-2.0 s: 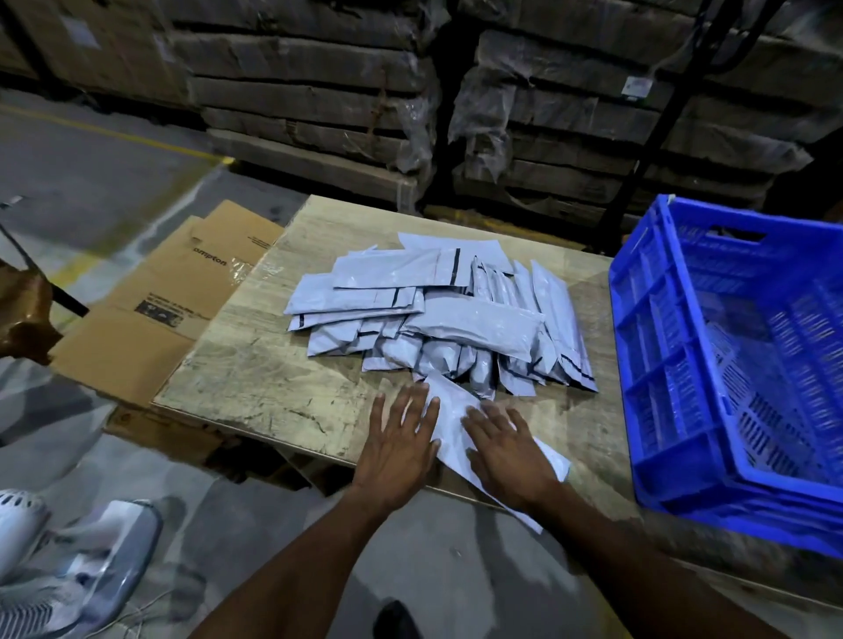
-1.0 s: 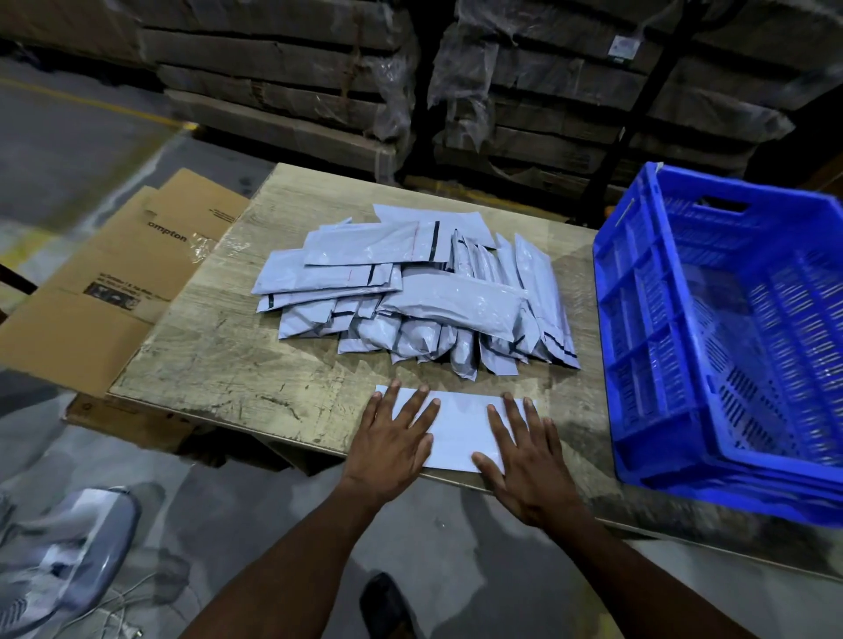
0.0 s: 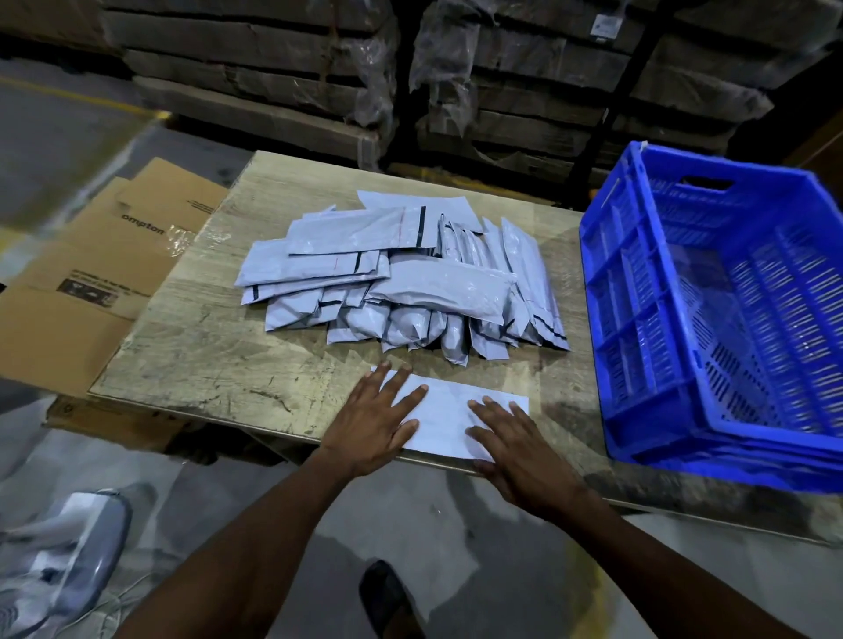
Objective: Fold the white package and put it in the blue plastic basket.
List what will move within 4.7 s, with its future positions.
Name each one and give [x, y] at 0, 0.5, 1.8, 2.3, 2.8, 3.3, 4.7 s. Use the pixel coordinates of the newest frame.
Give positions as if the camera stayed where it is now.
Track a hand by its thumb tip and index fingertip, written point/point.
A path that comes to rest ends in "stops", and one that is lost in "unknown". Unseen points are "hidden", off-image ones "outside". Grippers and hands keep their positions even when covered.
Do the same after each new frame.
white plastic mailer package: [450, 418] [439, 407] [454, 411] [455, 408] [464, 404] [499, 376] [679, 317]
left hand: [414, 420]/[420, 387] [365, 431]/[396, 391] [433, 426]/[432, 384] [438, 429]/[432, 383] [397, 420]/[428, 378] [433, 417]/[409, 372] [582, 409]/[547, 366]
right hand: [474, 462]/[471, 432] [458, 464]/[442, 464] [456, 447]/[459, 404] [467, 448]/[467, 438] [458, 447]/[440, 450] [520, 404]/[497, 390] [672, 323]/[670, 320]

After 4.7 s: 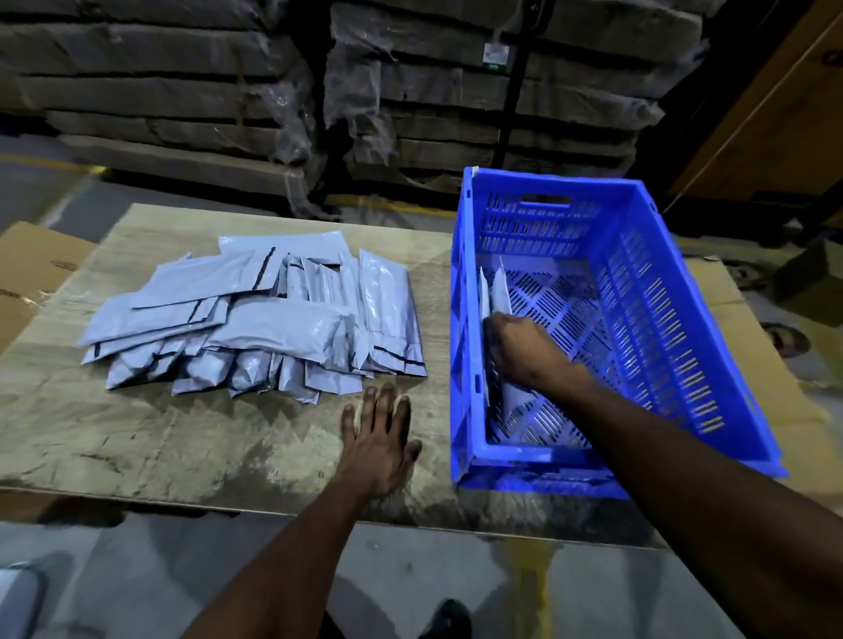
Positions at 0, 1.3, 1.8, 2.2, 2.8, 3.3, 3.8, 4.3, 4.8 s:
white plastic mailer package: [279, 328] [279, 328] [252, 325] [269, 394] [314, 453] [322, 454] [320, 460] stops
left hand: [419, 438]/[401, 395] [267, 445]/[252, 421] [250, 433]/[221, 395] [233, 433]/[170, 387] [254, 498]/[256, 443] [307, 449]/[310, 418] [311, 452]/[312, 410] [312, 455]/[316, 421] [310, 455]/[312, 430]
right hand: [498, 343]/[497, 339] [314, 375]/[297, 333] [312, 350]/[271, 311] [328, 440]/[276, 412] [384, 501]/[334, 476] [320, 445]/[334, 421] [321, 449]/[328, 412] [319, 453]/[332, 430] [324, 457]/[348, 427]

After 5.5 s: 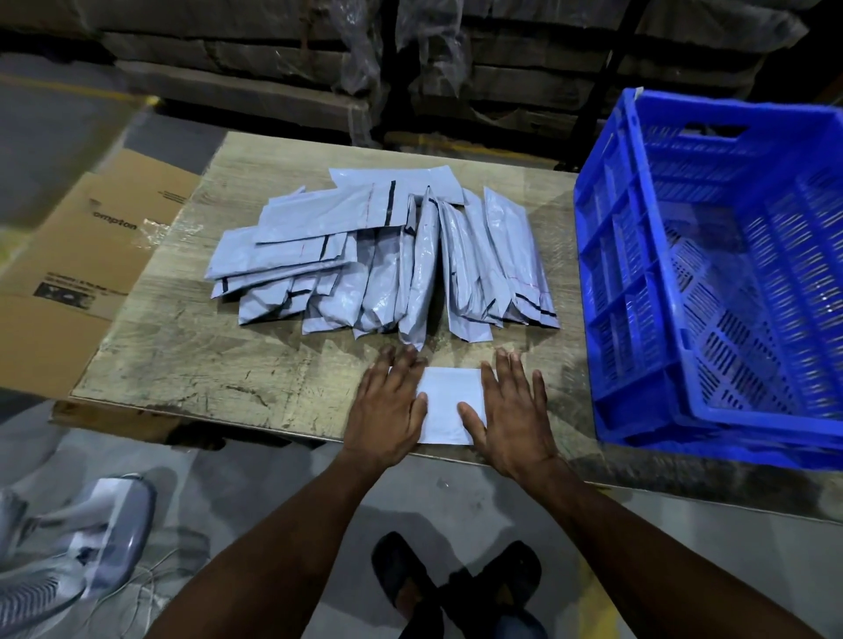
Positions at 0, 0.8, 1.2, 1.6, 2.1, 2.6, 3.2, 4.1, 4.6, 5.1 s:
white plastic mailer package: [449, 406] [446, 405] [448, 409] [447, 410] [446, 412] [456, 412] [451, 401] [449, 380] [443, 408] [447, 410]
left hand: [420, 392]/[419, 358] [420, 395]/[419, 359] [439, 405]/[440, 373] [448, 403]/[443, 367] [436, 410]/[429, 371] [434, 405]/[436, 369] [399, 402]/[401, 370] [427, 394]/[412, 358] [442, 405]/[432, 369] [446, 412]/[444, 374]
right hand: [465, 403]/[489, 368] [469, 399]/[468, 365] [465, 406]/[462, 374] [460, 407]/[455, 376] [464, 407]/[459, 373] [462, 454]/[453, 402] [506, 428]/[453, 395] [470, 397]/[479, 369] [462, 400]/[465, 368] [462, 403]/[465, 367]

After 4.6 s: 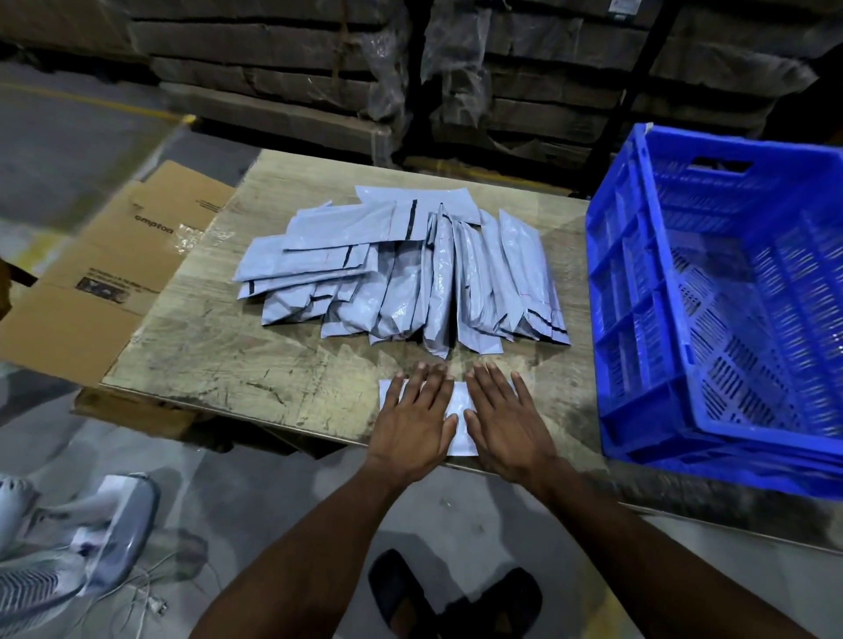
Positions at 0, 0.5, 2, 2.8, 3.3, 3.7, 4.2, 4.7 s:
white plastic mailer package: [452, 416] [456, 420] [454, 421] [449, 424] [459, 423] [458, 401] [460, 386] [576, 240]
left hand: [451, 413]/[443, 379] [455, 420]/[454, 384] [452, 417]/[446, 392] [435, 426]/[428, 390] [438, 420]/[435, 388] [394, 441]/[425, 391] [413, 404]/[383, 353] [509, 421]/[492, 385]
right hand: [471, 410]/[475, 379] [471, 412]/[475, 378] [470, 411]/[473, 382] [465, 421]/[460, 389] [475, 467]/[463, 420] [482, 449]/[447, 426] [493, 425]/[470, 412] [600, 296]/[582, 259]

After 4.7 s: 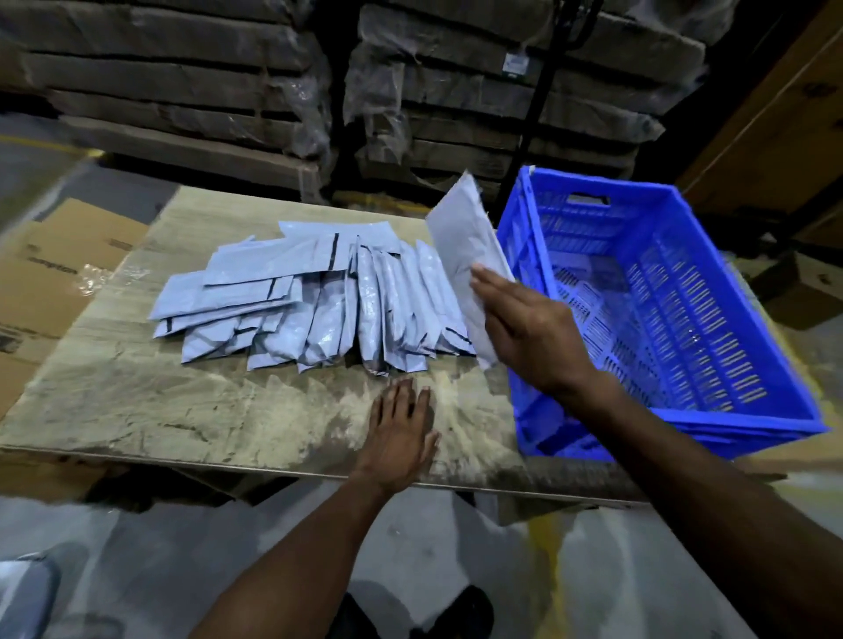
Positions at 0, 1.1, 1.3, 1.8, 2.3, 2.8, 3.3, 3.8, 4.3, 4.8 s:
white plastic mailer package: [472, 264] [564, 320] [559, 318] [564, 318] [572, 322] [557, 278] stops
white plastic mailer package: [444, 296] [444, 296] [444, 296] [444, 296] [444, 296] [444, 296] [443, 287] [452, 327] [414, 372] [414, 388]
left hand: [435, 431]/[419, 400] [471, 412]/[473, 374] [468, 414]/[472, 374] [467, 414]/[474, 374] [475, 412]/[469, 376] [401, 429]/[391, 413] [376, 418]/[361, 381] [382, 429]/[359, 389] [352, 441]/[319, 406] [365, 427]/[351, 389]
right hand: [491, 310]/[473, 279] [585, 350]/[559, 317] [581, 344]/[553, 310] [557, 343]/[553, 304] [573, 302]/[571, 281] [463, 269]/[460, 258] [464, 343]/[457, 324] [412, 391]/[420, 375] [339, 411]/[349, 401] [403, 410]/[387, 388]

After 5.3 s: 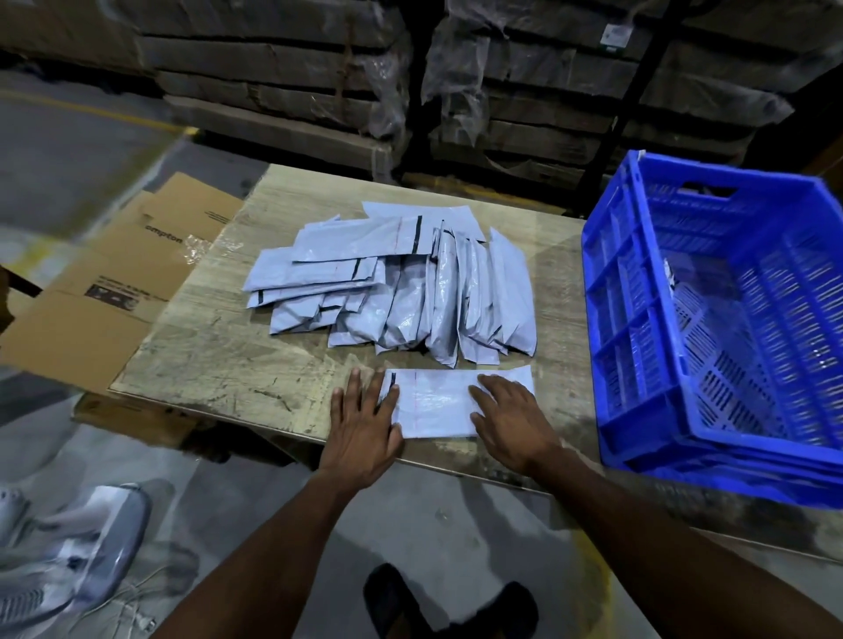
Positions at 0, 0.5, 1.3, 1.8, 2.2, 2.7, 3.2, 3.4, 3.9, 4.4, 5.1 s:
white plastic mailer package: [456, 402] [440, 414] [443, 416] [441, 414] [437, 413] [441, 414] [442, 412] [436, 412] [437, 412] [439, 412] [439, 404]
left hand: [395, 427]/[389, 392] [449, 423]/[444, 390] [449, 425]/[445, 388] [438, 435]/[421, 388] [407, 422]/[396, 383] [408, 427]/[396, 385] [414, 412]/[404, 380] [462, 407]/[461, 386] [408, 421]/[401, 381] [409, 428]/[399, 383] [407, 438]/[403, 393]
right hand: [478, 415]/[479, 395] [462, 419]/[459, 392] [463, 425]/[465, 390] [462, 424]/[467, 389] [461, 426]/[466, 393] [456, 428]/[466, 391] [483, 414]/[487, 393] [468, 421]/[465, 392] [464, 421]/[467, 391] [443, 426]/[450, 390] [452, 436]/[448, 403]

